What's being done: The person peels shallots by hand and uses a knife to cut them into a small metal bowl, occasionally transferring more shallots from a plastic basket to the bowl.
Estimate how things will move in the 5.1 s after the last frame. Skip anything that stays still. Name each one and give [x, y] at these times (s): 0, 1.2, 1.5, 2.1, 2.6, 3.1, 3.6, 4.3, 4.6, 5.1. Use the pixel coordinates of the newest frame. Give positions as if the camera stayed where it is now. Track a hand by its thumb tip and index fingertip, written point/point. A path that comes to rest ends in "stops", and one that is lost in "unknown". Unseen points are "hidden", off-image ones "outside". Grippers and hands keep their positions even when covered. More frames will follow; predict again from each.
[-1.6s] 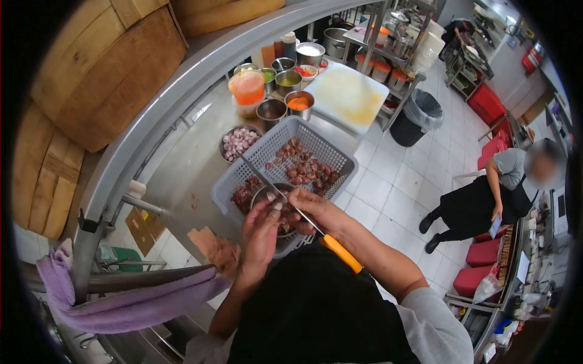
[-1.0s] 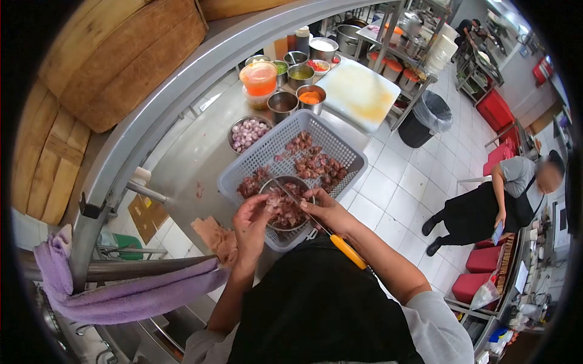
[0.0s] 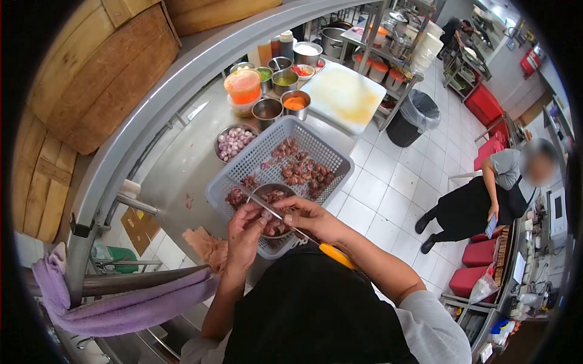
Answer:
knife with yellow handle: [291, 227] [285, 226] [294, 223] [285, 230] [303, 224] [282, 228] [305, 223] [286, 228] [300, 221] [283, 228]
right hand: [287, 218]/[276, 209] [283, 234]/[278, 211] [292, 225]/[282, 206] [286, 238]/[280, 212] [297, 217]/[287, 199] [284, 237]/[276, 208] [300, 214]/[288, 200] [289, 233]/[278, 212] [297, 214]/[286, 198] [286, 237]/[276, 208]

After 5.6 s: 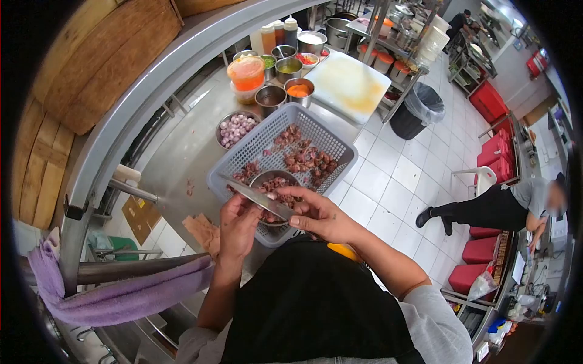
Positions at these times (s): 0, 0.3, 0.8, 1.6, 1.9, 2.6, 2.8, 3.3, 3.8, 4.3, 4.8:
knife with yellow handle: [288, 214] [284, 213] [287, 213] [290, 215] [281, 219] [300, 207] [295, 212] [307, 218] [359, 235] [357, 241] [340, 227]
small shallot: [258, 205] [261, 206] [267, 208] [261, 208] [260, 206] [257, 202] [226, 185] [229, 127] hidden hidden hidden
left hand: [260, 203]/[263, 190] [257, 204]/[260, 193] [260, 202]/[263, 189] [262, 207]/[257, 188] [264, 214]/[258, 192] [252, 207]/[253, 191] [224, 187]/[222, 176] [231, 130]/[227, 123] [294, 146]/[294, 140] [285, 140]/[287, 132] [273, 160]/[275, 155]
right hand: [292, 221]/[280, 194] [288, 222]/[276, 196] [291, 217]/[278, 195] [291, 221]/[281, 193] [283, 230]/[274, 200] [294, 200]/[285, 184] [290, 212]/[289, 195] [302, 223]/[305, 208] [361, 228]/[350, 227] [357, 234]/[345, 230] [337, 214]/[326, 213]

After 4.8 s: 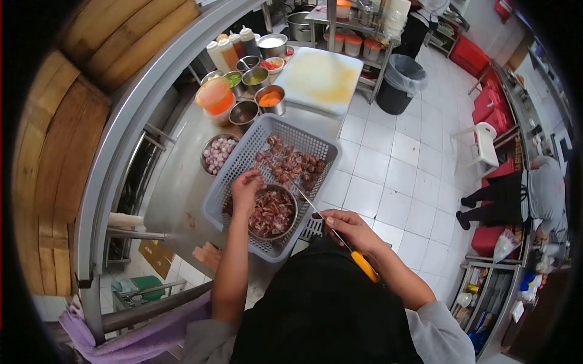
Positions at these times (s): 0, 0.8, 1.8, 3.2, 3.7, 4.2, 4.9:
knife with yellow handle: [333, 231] [355, 228] [293, 220] [284, 225] [296, 221] [275, 228] [288, 222]
small shallot: hidden hidden [265, 209] [264, 215] [255, 213] stops
left hand: [258, 177]/[260, 171] [291, 192]/[286, 188] [263, 215]/[263, 201] [259, 220]/[258, 205] [250, 219]/[249, 207] [252, 220]/[249, 210] [248, 222]/[248, 212]
right hand: [327, 219]/[317, 219] [353, 215]/[342, 216] [288, 219]/[281, 208] [273, 215]/[274, 210] [273, 204]/[272, 204] [272, 226]/[261, 209] [274, 213]/[265, 203]

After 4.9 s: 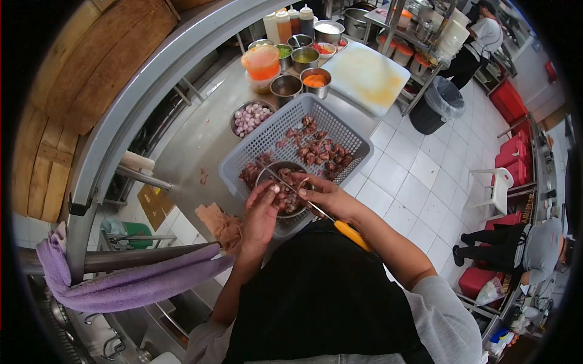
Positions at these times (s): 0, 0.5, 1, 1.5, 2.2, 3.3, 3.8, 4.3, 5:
knife with yellow handle: [310, 203] [289, 204] [289, 204] [311, 205] [288, 206] [289, 209] [290, 210] [297, 211] [308, 214]
small shallot: [280, 189] [280, 197] [280, 205] [283, 195] [276, 194] [274, 192] [277, 197] stops
left hand: [270, 192]/[272, 182] [274, 199]/[272, 189] [279, 203]/[279, 193] [279, 198]/[275, 183] [273, 198]/[269, 187] [265, 200]/[268, 187] [267, 205]/[269, 193] [269, 204]/[274, 190] [272, 202]/[271, 188]
right hand: [300, 189]/[291, 178] [291, 214]/[287, 188] [291, 209]/[293, 196] [298, 186]/[297, 188] [288, 214]/[283, 191] [292, 219]/[282, 188] [293, 218]/[284, 193] [299, 212]/[285, 191] [304, 206]/[286, 193]

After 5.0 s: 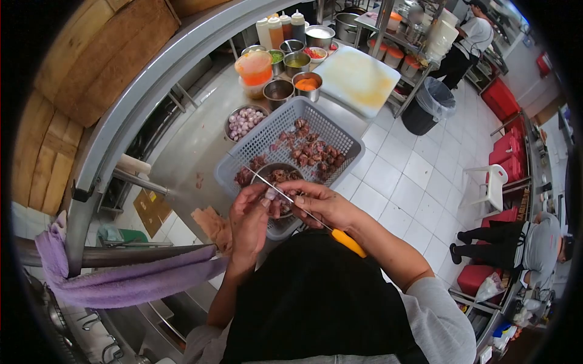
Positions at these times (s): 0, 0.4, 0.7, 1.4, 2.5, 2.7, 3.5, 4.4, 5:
knife with yellow handle: [302, 209] [313, 203] [301, 203] [320, 206] [286, 210] [285, 215] [374, 209] [359, 204] [286, 200]
small shallot: [271, 194] [273, 195] [271, 194] [286, 193] [259, 226] [253, 228] hidden hidden hidden
small shallot: hidden hidden hidden hidden hidden hidden hidden [299, 146] [290, 173]
left hand: [266, 199]/[265, 186] [270, 198]/[269, 186] [271, 199]/[269, 187] [282, 195]/[280, 186] [243, 214]/[257, 218] [236, 216]/[250, 221] [241, 116]/[240, 113] [296, 150]/[297, 146] [271, 195]/[268, 182]
right hand: [297, 201]/[279, 190] [304, 191]/[287, 180] [298, 199]/[286, 182] [314, 197]/[296, 187] [284, 205]/[276, 189] [285, 211]/[275, 186] [368, 206]/[362, 200] [354, 193]/[344, 192] [290, 217]/[286, 185]

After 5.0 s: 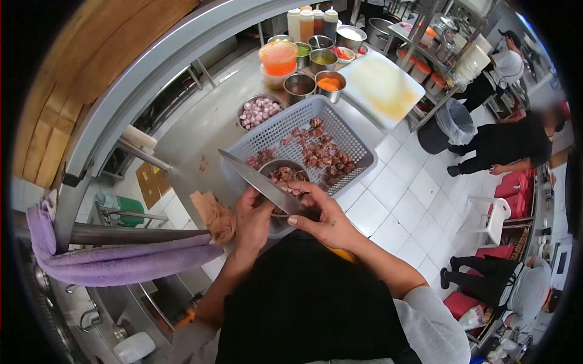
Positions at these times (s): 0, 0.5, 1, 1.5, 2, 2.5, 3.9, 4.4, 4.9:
knife with yellow handle: [289, 204] [289, 198] [304, 200] [293, 207] [302, 204] [299, 204] [301, 197] [311, 205] [289, 205]
small shallot: [297, 174] [281, 205] [274, 193] [280, 202] [280, 196] [279, 196] [285, 196] [273, 191] [274, 196]
left hand: [274, 195]/[273, 181] [284, 204]/[281, 192] [272, 197]/[276, 183] [277, 200]/[276, 185] [277, 201]/[275, 187] [275, 201]/[276, 187] [280, 201]/[279, 187] [270, 197]/[268, 186] [270, 198]/[270, 186]
right hand: [290, 222]/[291, 188] [290, 215]/[295, 190] [303, 198]/[300, 189] [297, 218]/[293, 189] [307, 211]/[298, 184] [305, 215]/[293, 188] [303, 195]/[300, 195] [301, 192]/[300, 187] [293, 220]/[291, 191]

